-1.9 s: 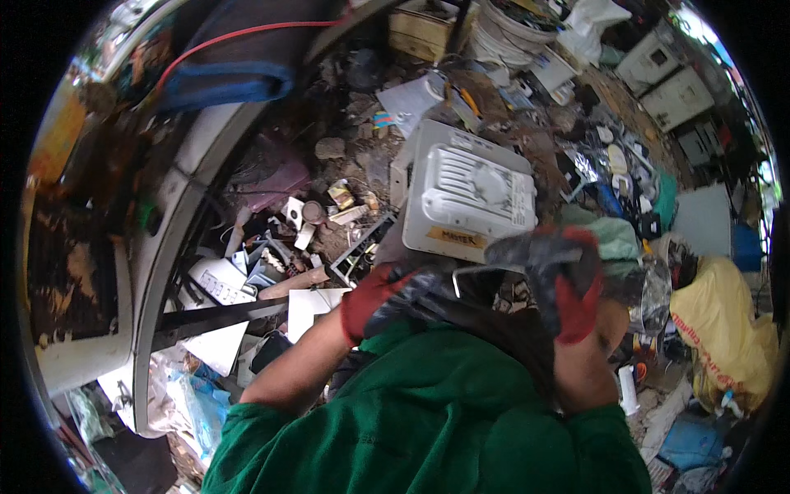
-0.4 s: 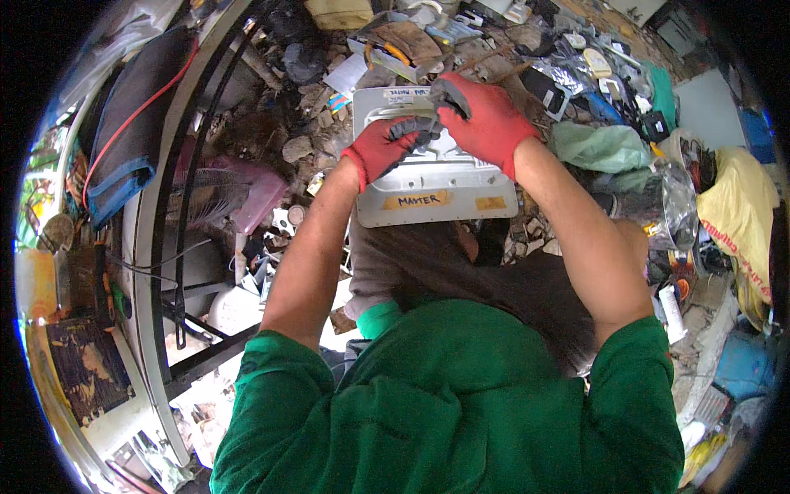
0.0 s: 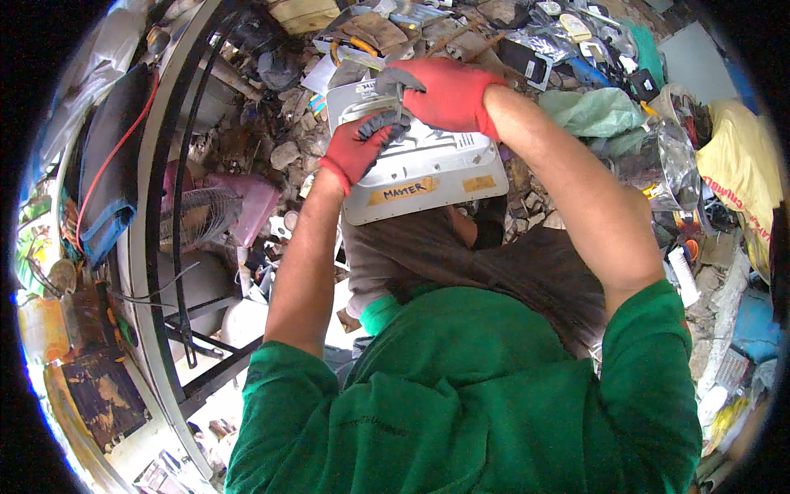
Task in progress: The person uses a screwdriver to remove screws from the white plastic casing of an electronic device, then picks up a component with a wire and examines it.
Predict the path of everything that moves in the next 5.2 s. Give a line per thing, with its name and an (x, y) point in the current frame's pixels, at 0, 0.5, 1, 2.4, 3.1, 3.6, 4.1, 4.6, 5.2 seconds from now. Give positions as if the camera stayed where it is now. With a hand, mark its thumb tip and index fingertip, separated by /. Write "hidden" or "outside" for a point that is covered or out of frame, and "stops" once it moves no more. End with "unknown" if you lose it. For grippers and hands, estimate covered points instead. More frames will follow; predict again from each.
metal hex key screwdriver tool: (399, 99) (402, 89) (368, 87) (366, 74) (362, 66) (363, 75) (377, 106) (382, 106) (368, 62)
left hand: (389, 131)/(391, 118) (390, 134)/(387, 124) (387, 129)/(385, 119) (402, 123)/(394, 110) (392, 127)/(387, 115) (394, 127)/(389, 119) (402, 124)/(386, 114) (403, 132)/(393, 120) (397, 150)/(393, 127)
right hand: (405, 97)/(385, 75) (417, 80)/(407, 67) (380, 95)/(347, 75) (391, 94)/(403, 71) (391, 86)/(387, 70) (408, 101)/(376, 73) (397, 122)/(387, 94) (416, 101)/(413, 93) (406, 104)/(369, 93)

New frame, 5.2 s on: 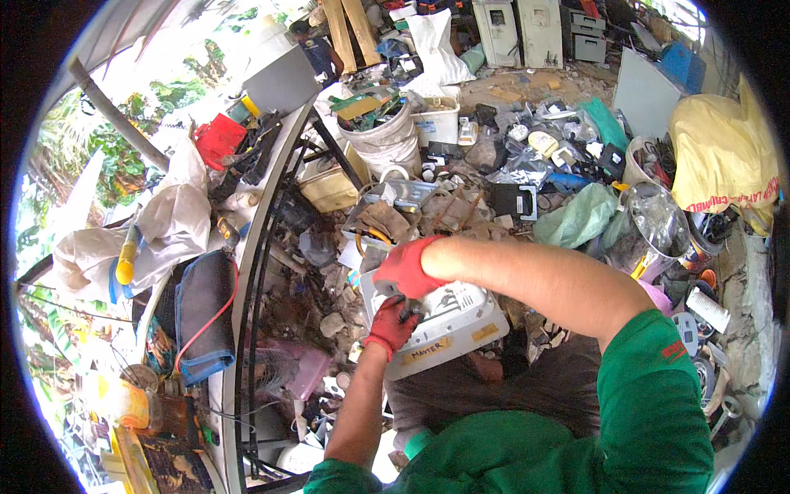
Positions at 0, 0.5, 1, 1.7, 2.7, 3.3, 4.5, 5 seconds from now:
metal hex key screwdriver tool: (378, 264) (487, 287) (508, 277) (510, 278) (419, 270) (430, 283) (445, 275) (437, 282)
left hand: (416, 319)/(411, 301) (416, 320)/(415, 305) (414, 321)/(404, 305) (410, 317)/(402, 303) (430, 297)/(433, 290) (436, 303)/(438, 292) (453, 300)/(451, 290) (450, 300)/(446, 291)
right hand: (408, 292)/(383, 286) (516, 261)/(498, 250) (544, 260)/(529, 253) (544, 261)/(527, 254) (428, 270)/(417, 260) (441, 290)/(434, 268) (462, 268)/(453, 265) (443, 279)/(437, 266)

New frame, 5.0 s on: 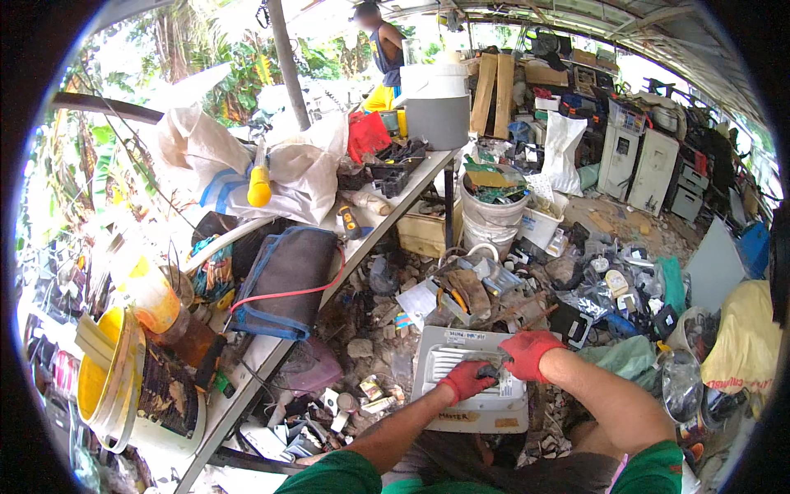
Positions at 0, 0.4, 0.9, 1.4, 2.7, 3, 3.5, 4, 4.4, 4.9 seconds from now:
metal hex key screwdriver tool: (500, 363) (494, 366) (497, 356) (499, 356) (507, 361) (509, 363) (582, 378) (583, 400) stops
right hand: (508, 364)/(505, 351) (507, 376)/(495, 367) (516, 349)/(518, 345) (505, 364)/(499, 348) (513, 365)/(499, 353) (517, 363)/(507, 352) (599, 352)/(592, 342) (595, 369)/(592, 361) (593, 365)/(588, 357) (589, 366)/(584, 358)

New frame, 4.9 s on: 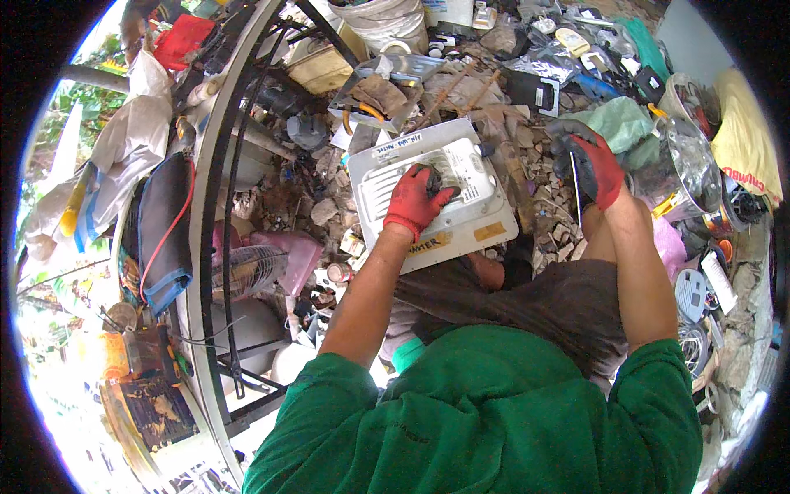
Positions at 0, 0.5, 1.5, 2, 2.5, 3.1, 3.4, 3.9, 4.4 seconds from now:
metal hex key screwdriver tool: (575, 180) (576, 181) (582, 183) (576, 182) (567, 178) (580, 175) (574, 179) (543, 153) (366, 129)
left hand: (450, 192)/(436, 173) (449, 193)/(435, 171) (415, 169)/(409, 162) (406, 172)/(391, 165) (433, 174)/(414, 163) (359, 211)/(341, 199) (141, 300)/(132, 298) (316, 250)/(313, 221) (394, 164)/(397, 148)
right hand: (571, 135)/(561, 127) (571, 136)/(558, 129) (572, 134)/(561, 127) (568, 135)/(554, 127) (570, 132)/(565, 120) (572, 136)/(562, 125) (565, 139)/(552, 128) (556, 135)/(544, 110) (388, 133)/(370, 115)

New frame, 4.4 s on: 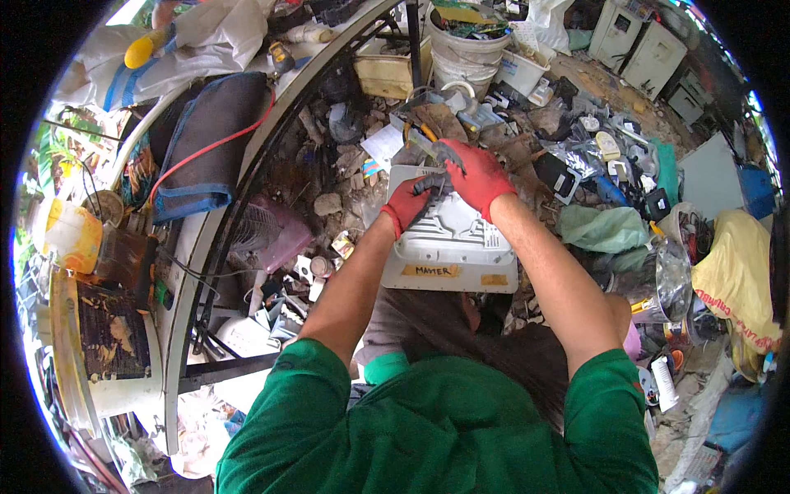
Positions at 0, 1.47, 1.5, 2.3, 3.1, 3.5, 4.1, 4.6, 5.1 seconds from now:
left hand: (432, 192)/(440, 180) (443, 193)/(441, 185) (445, 193)/(444, 186) (444, 196)/(440, 188) (447, 195)/(444, 188) (446, 197)/(445, 189) (449, 196)/(446, 185) (451, 197)/(446, 187) (443, 197)/(440, 188)
right hand: (451, 165)/(443, 143) (444, 163)/(445, 147) (448, 162)/(447, 146) (449, 162)/(456, 152) (457, 176)/(461, 163) (451, 171)/(446, 157) (460, 186)/(445, 176) (457, 163)/(443, 156) (442, 173)/(431, 163)

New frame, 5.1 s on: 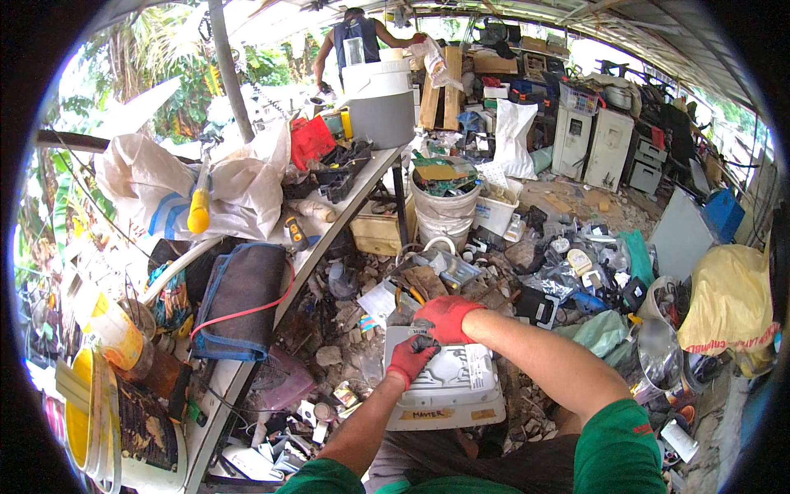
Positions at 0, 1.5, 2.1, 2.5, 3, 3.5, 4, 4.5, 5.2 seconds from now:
metal hex key screwdriver tool: (420, 324) (418, 318) (420, 305) (425, 324) (425, 311) (416, 305) (427, 326) (422, 310) (418, 320)
right hand: (431, 334)/(422, 325) (425, 329)/(424, 319) (444, 314)/(425, 305) (432, 338)/(438, 325) (444, 332)/(437, 319) (438, 325)/(424, 313) (443, 329)/(428, 320) (442, 333)/(436, 320) (431, 335)/(424, 325)

